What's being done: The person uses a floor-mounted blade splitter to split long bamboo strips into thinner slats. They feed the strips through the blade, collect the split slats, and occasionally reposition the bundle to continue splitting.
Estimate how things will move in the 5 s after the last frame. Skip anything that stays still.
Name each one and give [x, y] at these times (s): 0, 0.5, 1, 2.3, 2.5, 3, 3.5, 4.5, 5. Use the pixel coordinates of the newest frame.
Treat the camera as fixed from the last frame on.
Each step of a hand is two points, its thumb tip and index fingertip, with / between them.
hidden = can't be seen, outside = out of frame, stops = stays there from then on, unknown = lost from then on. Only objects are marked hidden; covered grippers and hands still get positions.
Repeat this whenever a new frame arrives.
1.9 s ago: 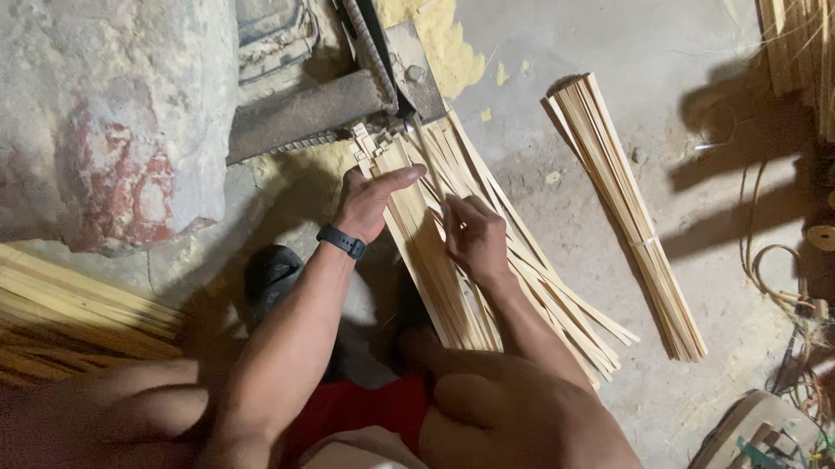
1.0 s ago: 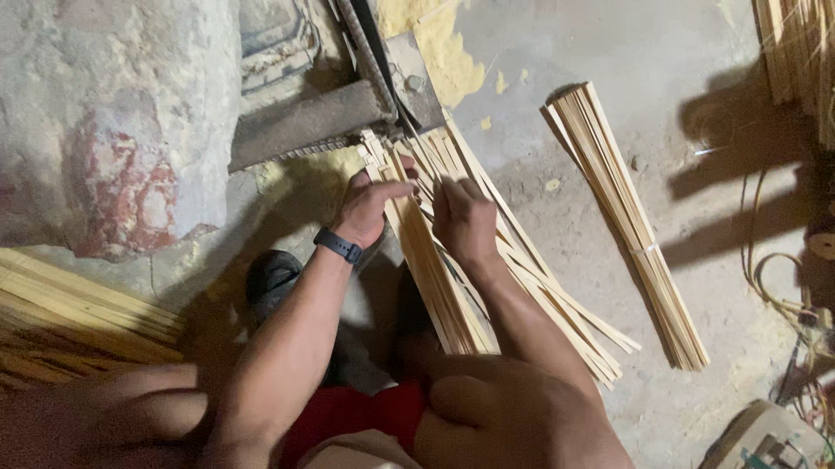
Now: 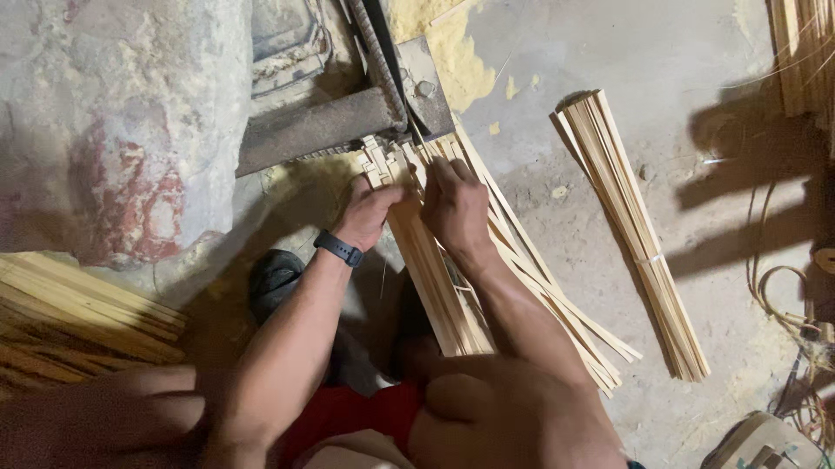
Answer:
left hand: [405, 183]/[406, 170] [421, 185]/[425, 170] [420, 190]/[417, 183] [405, 193]/[406, 184] [421, 195]/[417, 176] [409, 195]/[414, 179] [433, 202]/[436, 188] [418, 184]/[422, 182] [433, 187]/[433, 183]
right hand: [431, 169]/[430, 168] [445, 218]/[443, 216] [451, 198]/[452, 194] [439, 165]/[438, 171] [455, 220]/[462, 194] [438, 169]/[432, 168] [456, 220]/[449, 215] [443, 183]/[441, 188] [458, 230]/[461, 212]

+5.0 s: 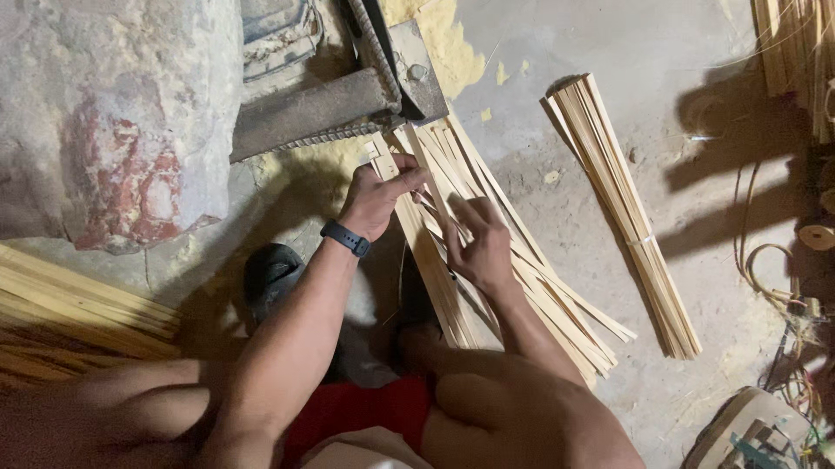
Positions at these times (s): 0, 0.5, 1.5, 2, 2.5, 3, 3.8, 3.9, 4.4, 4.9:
left hand: [426, 173]/[426, 170] [400, 188]/[402, 171] [411, 176]/[408, 164] [405, 174]/[408, 163] [417, 172]/[420, 166] [412, 177]/[414, 168] [414, 183]/[414, 174] [420, 182]/[421, 171] [402, 170]/[413, 162] [419, 170]/[426, 167]
right hand: [453, 215]/[455, 198] [424, 158]/[427, 159] [455, 207]/[453, 187] [422, 149]/[423, 155] [441, 201]/[437, 205] [444, 182]/[450, 184] [450, 205]/[450, 181] [446, 221]/[444, 198] [427, 153]/[424, 151] [445, 210]/[442, 212]

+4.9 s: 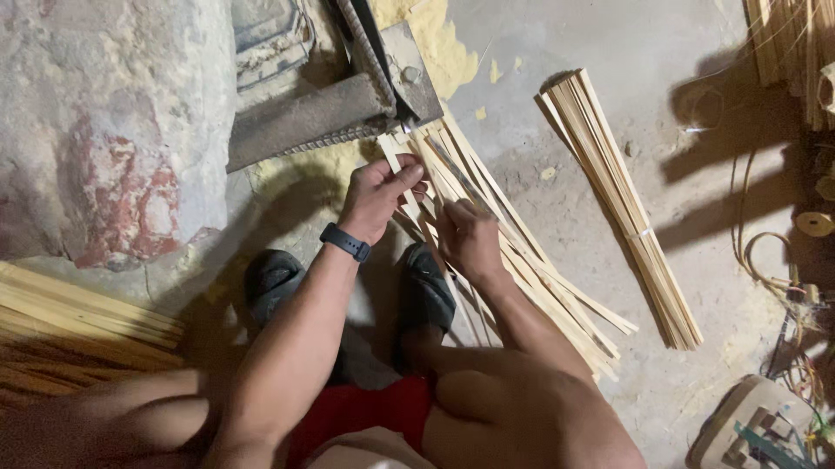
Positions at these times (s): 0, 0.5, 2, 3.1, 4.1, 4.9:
loose pile of bamboo slats: [513, 250] [513, 250] [462, 299] [441, 322] outside outside
left hand: [415, 170]/[421, 167] [407, 177]/[411, 172] [428, 295]/[463, 262] [434, 295]/[450, 287] [402, 278]/[418, 262] [411, 286]/[418, 265]
right hand: [441, 210]/[438, 212] [443, 184]/[447, 180] [457, 317]/[479, 301] [439, 362]/[459, 351] [444, 425]/[460, 427] [526, 452]/[551, 457]

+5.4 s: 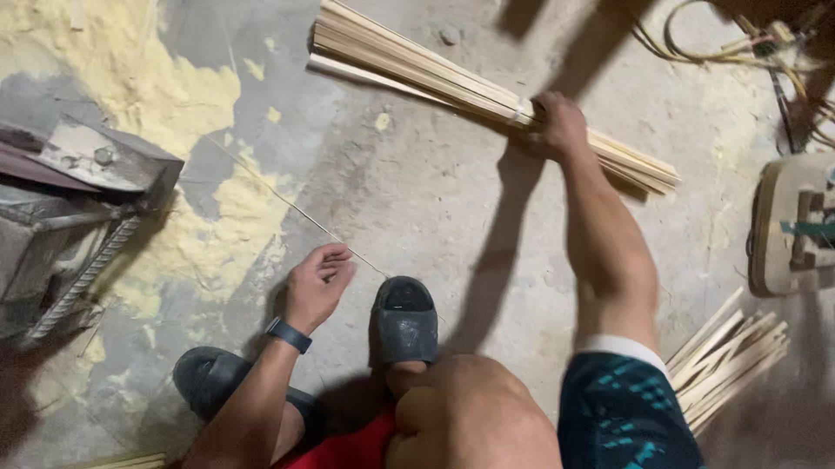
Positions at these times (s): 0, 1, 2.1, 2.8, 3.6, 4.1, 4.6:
thick bundle of bamboo strips: [489, 102] [373, 206] [367, 243] [386, 326] [334, 338] [199, 269] [209, 258]
thin white tie string: [523, 113] [447, 249] [470, 240] [684, 85] stops
single bamboo slat: hidden hidden hidden hidden hidden [244, 181] [166, 170]
left hand: [352, 266]/[344, 246] [357, 185]/[354, 167] [338, 210]/[338, 192] [327, 249]/[340, 230] [279, 270]/[269, 243] [209, 222]/[210, 192] [225, 206]/[240, 193]
right hand: [526, 130]/[529, 100] [462, 255]/[462, 251] [532, 238]/[516, 207] [431, 348]/[425, 303] [289, 294]/[296, 275] [280, 201]/[268, 194] [189, 195]/[173, 182]

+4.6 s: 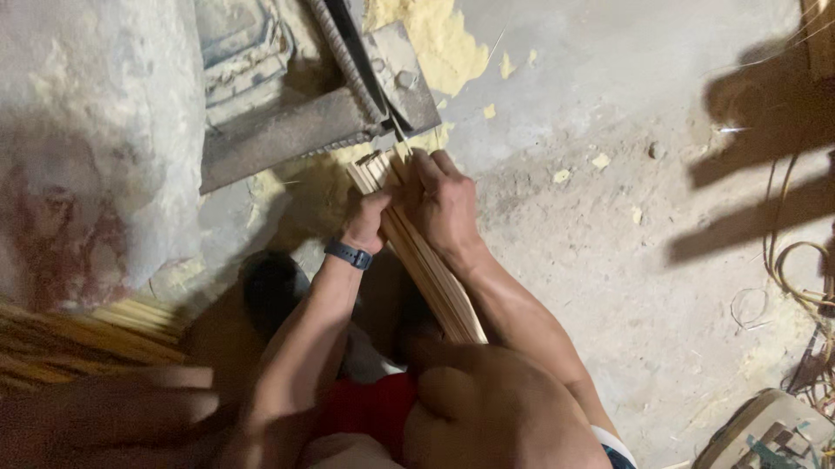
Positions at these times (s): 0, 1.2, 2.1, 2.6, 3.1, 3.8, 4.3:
single bamboo slat: [402, 141] [493, 214] [576, 126] stops
right hand: [410, 176]/[409, 159] [498, 209]/[487, 210] [455, 199]/[450, 188] [422, 169]/[422, 184] [449, 199]/[448, 192] [441, 233]/[438, 222] [460, 231]/[451, 219]

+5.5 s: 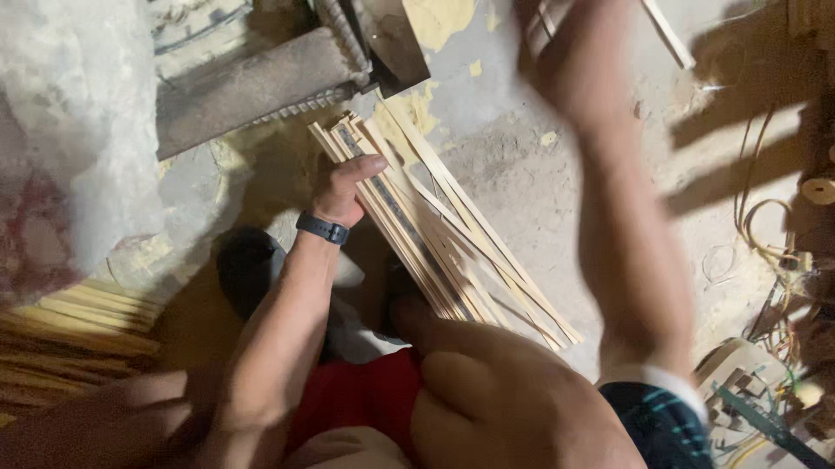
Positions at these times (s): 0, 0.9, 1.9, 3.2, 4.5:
single bamboo slat: hidden [388, 85] [524, 192] stops
left hand: [378, 161]/[384, 139] [379, 149]/[386, 134] [384, 153]/[380, 130] [388, 151]/[392, 138] [394, 156]/[397, 144]
right hand: [510, 14]/outside [397, 101]/[396, 104] [413, 134]/[416, 139] [411, 125]/[410, 121] [436, 164]/[430, 156]

